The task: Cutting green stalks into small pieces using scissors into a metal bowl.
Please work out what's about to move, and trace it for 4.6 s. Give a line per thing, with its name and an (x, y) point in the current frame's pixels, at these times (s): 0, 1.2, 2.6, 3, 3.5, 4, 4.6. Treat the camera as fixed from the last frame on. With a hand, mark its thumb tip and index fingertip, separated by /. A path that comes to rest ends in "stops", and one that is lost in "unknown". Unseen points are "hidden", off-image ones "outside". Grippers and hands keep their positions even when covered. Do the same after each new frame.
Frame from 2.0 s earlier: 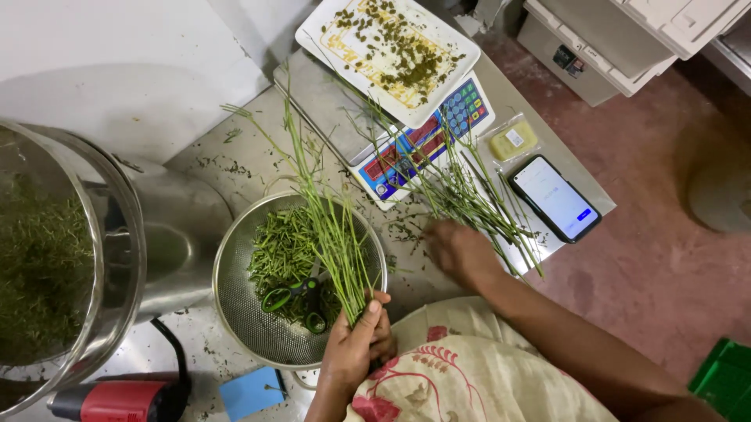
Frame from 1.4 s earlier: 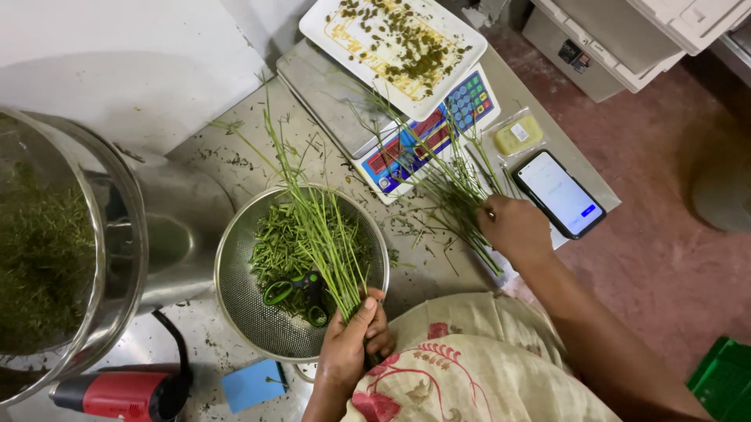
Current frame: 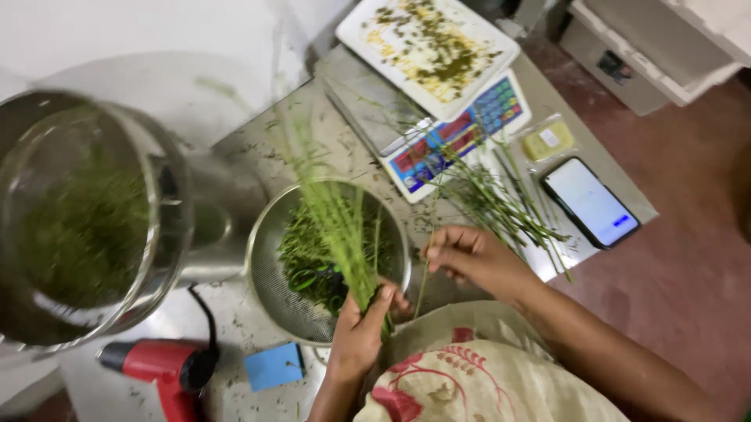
bunch of long green stalks: (334, 229) (363, 222) (437, 207) (492, 179) (524, 167) (509, 167) (521, 170)
left hand: (388, 289)/(390, 292) (401, 314)/(354, 252) (385, 298)/(388, 309) (374, 277)/(372, 275) (312, 272)/(313, 271) (337, 295)/(324, 269) (349, 299)/(318, 271)
right hand: (428, 252)/(434, 262) (321, 293)/(345, 311) (396, 229)/(401, 248) (460, 190)/(458, 218) (489, 170)/(484, 190) (477, 174)/(476, 197) (493, 166)/(489, 192)

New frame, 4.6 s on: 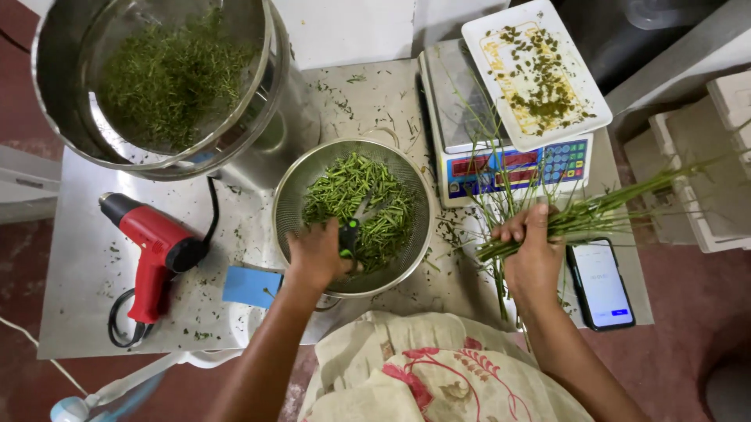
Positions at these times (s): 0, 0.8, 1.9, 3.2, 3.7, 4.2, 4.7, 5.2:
bunch of long green stalks: (569, 219) (582, 254) (577, 227) (420, 169) (401, 215) (415, 165) (429, 190) (421, 194)
black and green scissors: (350, 229) (450, 279) (389, 252) (319, 208) stops
left hand: (348, 262)/(332, 224) (455, 317)/(455, 290) (388, 286)/(384, 246) (338, 173)/(388, 180) (400, 242)/(383, 168) (348, 218)/(352, 198) (307, 207)/(388, 198) (384, 243)/(377, 235)
right hand: (545, 204)/(529, 225) (551, 230)/(538, 239) (532, 217)/(516, 251) (376, 205)/(377, 204) (371, 211)/(361, 208) (374, 188)/(367, 202) (371, 211)/(360, 226) (384, 205)/(366, 208)

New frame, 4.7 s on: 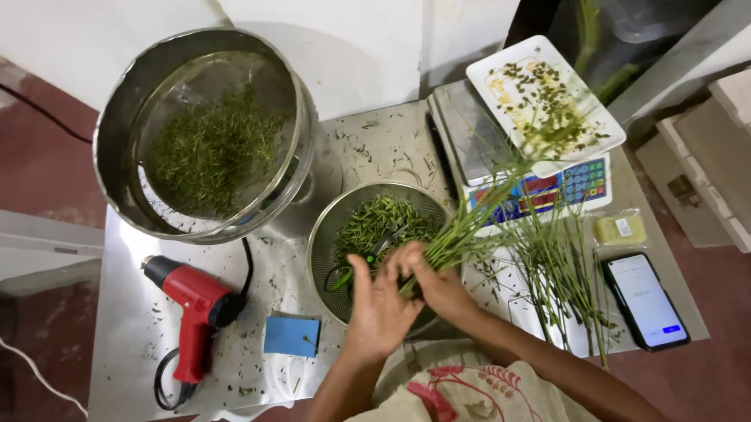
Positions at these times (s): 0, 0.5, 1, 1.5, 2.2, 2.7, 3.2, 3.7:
bunch of long green stalks: (461, 231) (451, 233) (452, 224) (474, 220) (405, 243) (381, 256) (397, 290) (497, 283)
left hand: (346, 258)/(420, 240) (419, 284)/(412, 277) (416, 298)/(409, 289) (412, 281)/(408, 269) (426, 283)/(413, 246) (441, 292)/(438, 286) (378, 260)/(384, 264) (301, 247)/(302, 256)
right hand: (409, 257)/(398, 271) (417, 248)/(399, 251) (435, 240)/(417, 268) (461, 227)/(443, 245) (402, 294)/(407, 304) (412, 341)/(433, 353) (435, 332)/(455, 334) (523, 319)/(541, 334)

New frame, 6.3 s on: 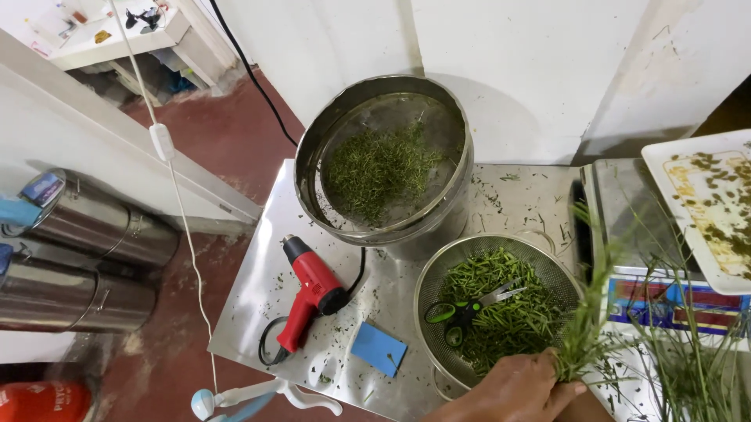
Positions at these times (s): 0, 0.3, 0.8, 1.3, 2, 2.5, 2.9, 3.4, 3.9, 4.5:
bunch of long green stalks: (580, 331) (577, 323) (576, 326) (592, 329) (635, 342) (530, 354) (584, 364) (607, 369) (639, 383) (639, 377)
black and green scissors: (472, 307) (472, 307) (472, 307) (472, 307) (472, 307) (472, 307) (475, 300) (473, 301) (470, 311) (490, 327)
left hand: (580, 388)/(552, 369) (580, 389)/(548, 385) (568, 378)/(554, 363) (576, 392)/(573, 374) (543, 359)/(546, 344) (514, 322)/(506, 320) (467, 305)/(449, 297) (440, 324)/(458, 290) (477, 336)/(464, 306) (493, 361)/(494, 332)

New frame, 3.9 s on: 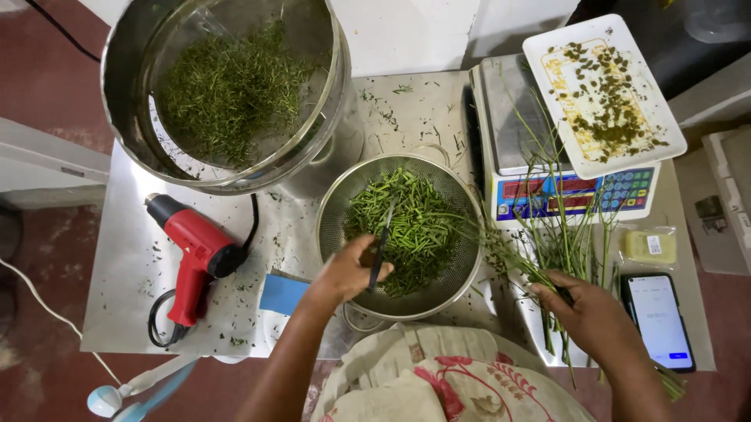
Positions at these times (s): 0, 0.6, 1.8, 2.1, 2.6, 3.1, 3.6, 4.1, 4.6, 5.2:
bunch of long green stalks: (534, 275) (533, 271) (518, 269) (524, 261) (511, 238) (502, 231) (511, 252) (517, 260) (518, 250) (513, 255)
black and green scissors: (381, 245) (404, 255) (407, 252) (407, 248) (410, 249) (414, 250) (414, 248) (414, 247) (409, 248) (422, 250)
left hand: (392, 267)/(377, 238) (410, 285)/(410, 256) (418, 271)/(417, 265) (415, 277)/(422, 255) (412, 278)/(424, 254) (416, 279)/(427, 254) (418, 272)/(427, 261) (426, 265)/(429, 257) (419, 273)/(424, 259) (425, 278)/(437, 260)
right hand: (535, 288)/(543, 274) (532, 285)/(541, 270) (512, 281)/(518, 265) (517, 273)/(523, 258) (508, 250)/(524, 237) (503, 244)/(517, 276) (492, 263)/(508, 253) (497, 267)/(503, 262) (502, 255)/(515, 244) (492, 264)/(498, 284)

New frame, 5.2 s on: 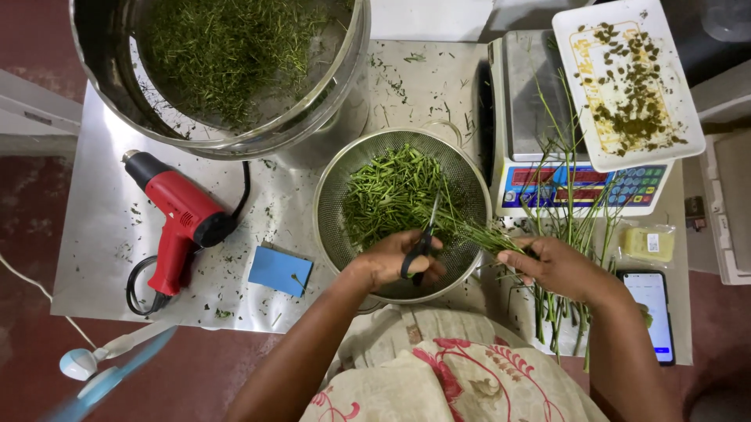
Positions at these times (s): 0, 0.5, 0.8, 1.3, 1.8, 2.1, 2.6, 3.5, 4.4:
bunch of long green stalks: (522, 249) (526, 250) (531, 245) (530, 226) (543, 265) (544, 260) (512, 242) (512, 240) (528, 235)
left hand: (428, 265)/(441, 247) (435, 265)/(437, 250) (427, 261)/(430, 257) (418, 274)/(430, 242) (420, 270)/(425, 245) (426, 284)/(434, 267) (414, 274)/(430, 241) (417, 274)/(428, 256) (428, 271)/(437, 256)
right hand: (501, 256)/(503, 276) (499, 257)/(506, 252) (505, 249)/(516, 240) (514, 237)/(528, 262) (501, 258)/(504, 250) (497, 250)/(503, 247) (512, 250)/(496, 256) (507, 242)/(498, 247) (490, 235)/(495, 226)

